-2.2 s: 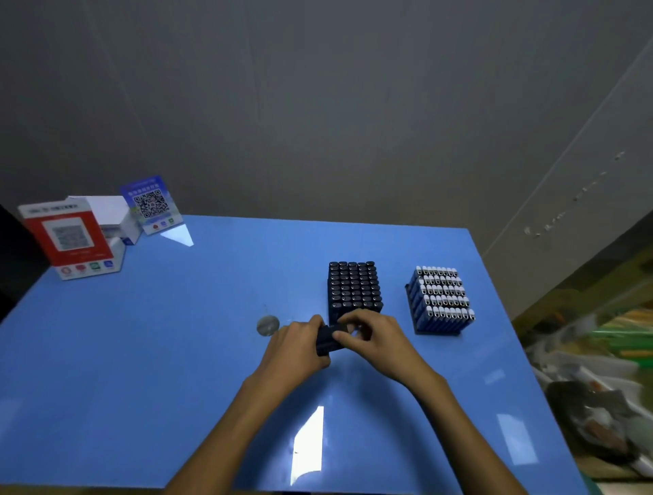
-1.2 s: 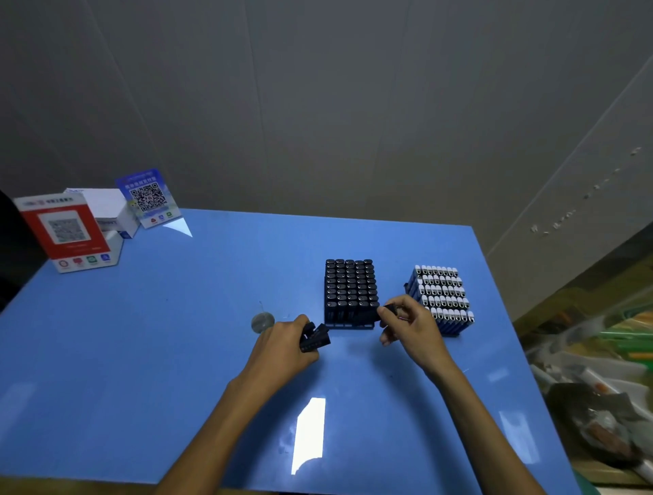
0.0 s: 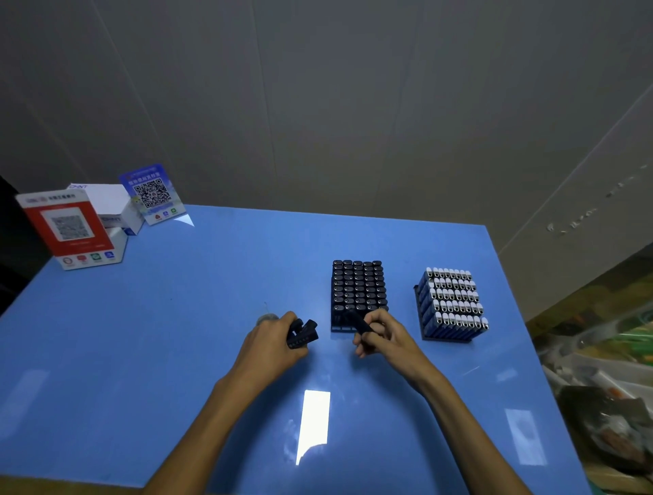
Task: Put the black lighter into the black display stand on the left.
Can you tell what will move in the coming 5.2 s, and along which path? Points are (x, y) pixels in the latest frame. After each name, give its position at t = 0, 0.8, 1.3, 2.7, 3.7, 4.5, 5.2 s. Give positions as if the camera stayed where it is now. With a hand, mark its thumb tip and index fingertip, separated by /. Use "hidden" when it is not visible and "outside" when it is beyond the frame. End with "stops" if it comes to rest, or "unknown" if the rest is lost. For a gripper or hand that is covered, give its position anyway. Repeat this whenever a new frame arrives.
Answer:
black lighter: (359, 322) (355, 315) (350, 321) (338, 317) stops
black lighter: hidden hidden hidden hidden (326, 344) (360, 322) (361, 322)
bunch of black lighters: (302, 334) (297, 326) (292, 330) (296, 329) (313, 343) (298, 338) (295, 337)
left hand: (300, 343)/(292, 335) (295, 335)/(289, 327) (290, 337)/(282, 331) (290, 338)/(286, 329) (315, 351)/(307, 340) (300, 349)/(292, 344) (298, 350)/(290, 344)
right hand: (365, 335)/(364, 330) (349, 320)/(347, 316) (349, 325)/(353, 316) (342, 318)/(342, 310) (339, 333)/(339, 338) (360, 342)/(361, 339) (360, 330)/(368, 330)

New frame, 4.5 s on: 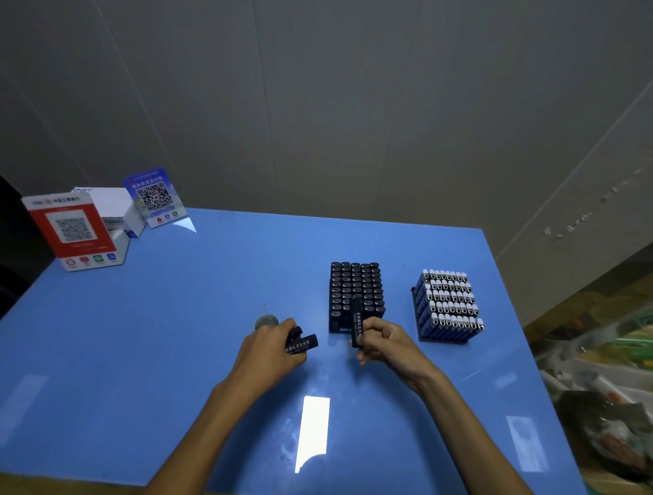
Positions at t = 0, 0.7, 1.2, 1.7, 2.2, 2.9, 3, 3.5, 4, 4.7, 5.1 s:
black lighter: (302, 345) (300, 345) (297, 343) (292, 341) (290, 341) (304, 340) (310, 337) (358, 315) (377, 317) (373, 320) (370, 322)
bunch of black lighters: (296, 338) (293, 337) (291, 334) (286, 332) (283, 332) (291, 340) (291, 341) (308, 330) (316, 333) (312, 337) (306, 337)
left hand: (298, 349)/(290, 343) (296, 350)/(288, 343) (292, 347)/(285, 341) (287, 342)/(278, 338) (286, 342)/(278, 336) (300, 350)/(293, 340) (299, 348)/(294, 340) (313, 337)/(310, 334) (323, 340)/(319, 337) (319, 342)/(315, 339) (314, 343)/(309, 340)
right hand: (357, 341)/(358, 338) (357, 330)/(365, 330) (352, 324)/(353, 314) (348, 324)/(350, 310) (349, 320)/(350, 310) (313, 336)/(314, 336) (324, 330)/(325, 331) (371, 327)/(369, 321) (376, 331)/(373, 325) (371, 328)/(375, 320) (368, 322)/(373, 313)

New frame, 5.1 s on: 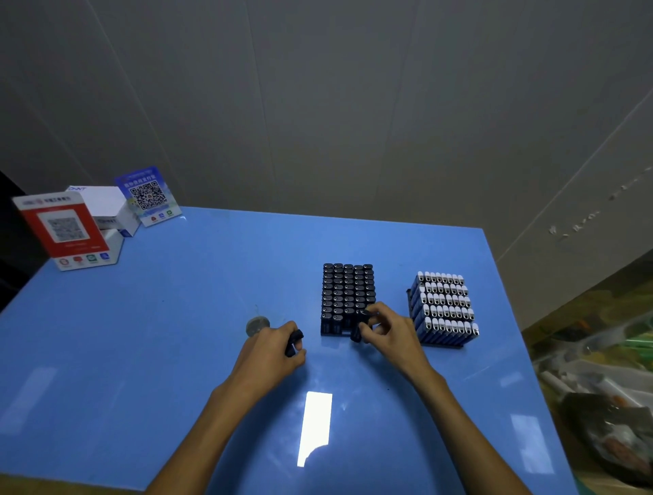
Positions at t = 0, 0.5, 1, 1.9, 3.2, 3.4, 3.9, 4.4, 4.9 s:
black lighter: hidden hidden hidden (318, 341) (362, 316) (367, 320) stops
bunch of black lighters: (294, 342) (291, 340) (291, 340) (314, 349) (293, 346) (299, 343) (306, 346) (302, 346) (300, 350)
left hand: (301, 348)/(296, 345) (298, 346)/(294, 343) (299, 346)/(294, 343) (323, 354)/(320, 340) (301, 348)/(292, 348) (302, 346)/(299, 352) (320, 348)/(308, 355) (316, 337)/(300, 355) (316, 345)/(304, 357)
right hand: (359, 327)/(364, 317) (353, 329)/(352, 318) (354, 327)/(352, 315) (322, 341)/(323, 336) (364, 331)/(359, 321) (365, 328)/(362, 326) (366, 335)/(367, 327) (368, 324)/(371, 319) (362, 326)/(360, 314)

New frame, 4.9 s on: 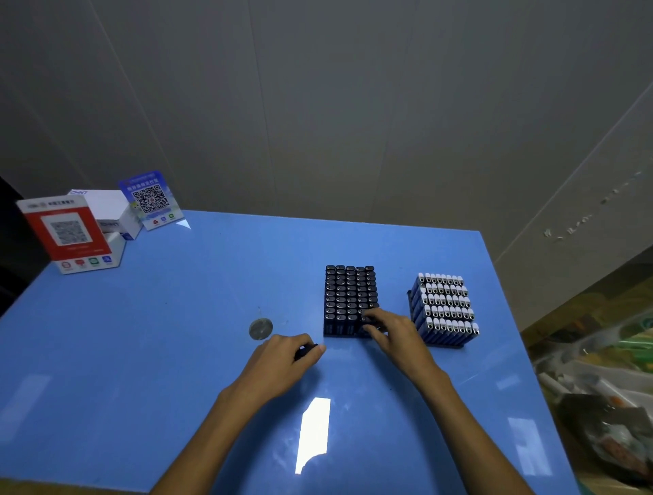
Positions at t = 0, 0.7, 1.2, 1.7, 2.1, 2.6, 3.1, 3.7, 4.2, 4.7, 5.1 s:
bunch of black lighters: (305, 350) (304, 349) (301, 340) (315, 335) (326, 336) (374, 331) (377, 321) (376, 322) (375, 324) hidden hidden
display stand of black lighters: (351, 300) (351, 300) (351, 300) (351, 300) (351, 300) (351, 300) (351, 300) (351, 300) (351, 300) (350, 296) (321, 275)
left hand: (321, 345)/(309, 357) (313, 345)/(309, 342) (312, 344)/(309, 341) (315, 344)/(311, 342) (321, 344)/(320, 338) (321, 340)/(318, 320) (319, 343)/(315, 324) (324, 340)/(321, 323) (337, 324)/(328, 299) (350, 322)/(336, 272) (317, 296)/(306, 252)
right hand: (365, 327)/(363, 314) (363, 326)/(362, 315) (361, 323)/(366, 311) (326, 329)/(328, 322) (340, 329)/(339, 326) (384, 328)/(382, 321) (376, 323)/(374, 315) (376, 325)/(373, 317) (370, 331)/(379, 299) (350, 326)/(362, 281) (318, 299)/(330, 260)

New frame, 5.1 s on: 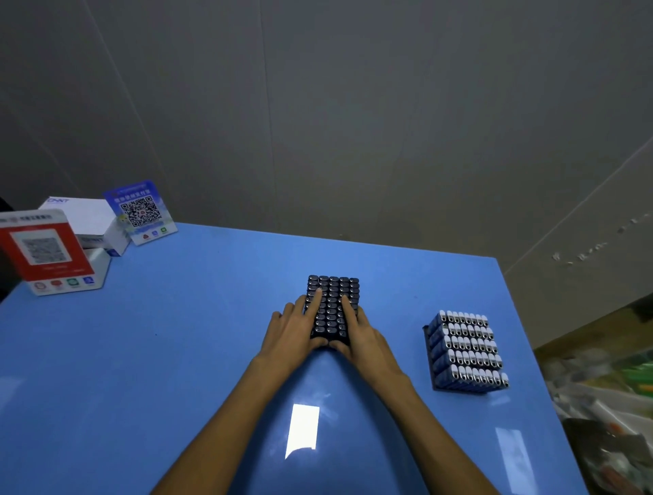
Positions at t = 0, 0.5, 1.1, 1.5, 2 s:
display stand of white-topped blue lighters: (465, 351) (465, 351) (463, 352) (455, 345) (414, 312)
left hand: (329, 334)/(318, 284) (329, 328)/(319, 281) (464, 395)/(451, 332) (465, 377)/(457, 330) (416, 335)/(412, 293)
right hand: (330, 338)/(344, 294) (346, 331)/(360, 294) (478, 389)/(489, 348) (471, 386)/(477, 337) (430, 343)/(432, 301)

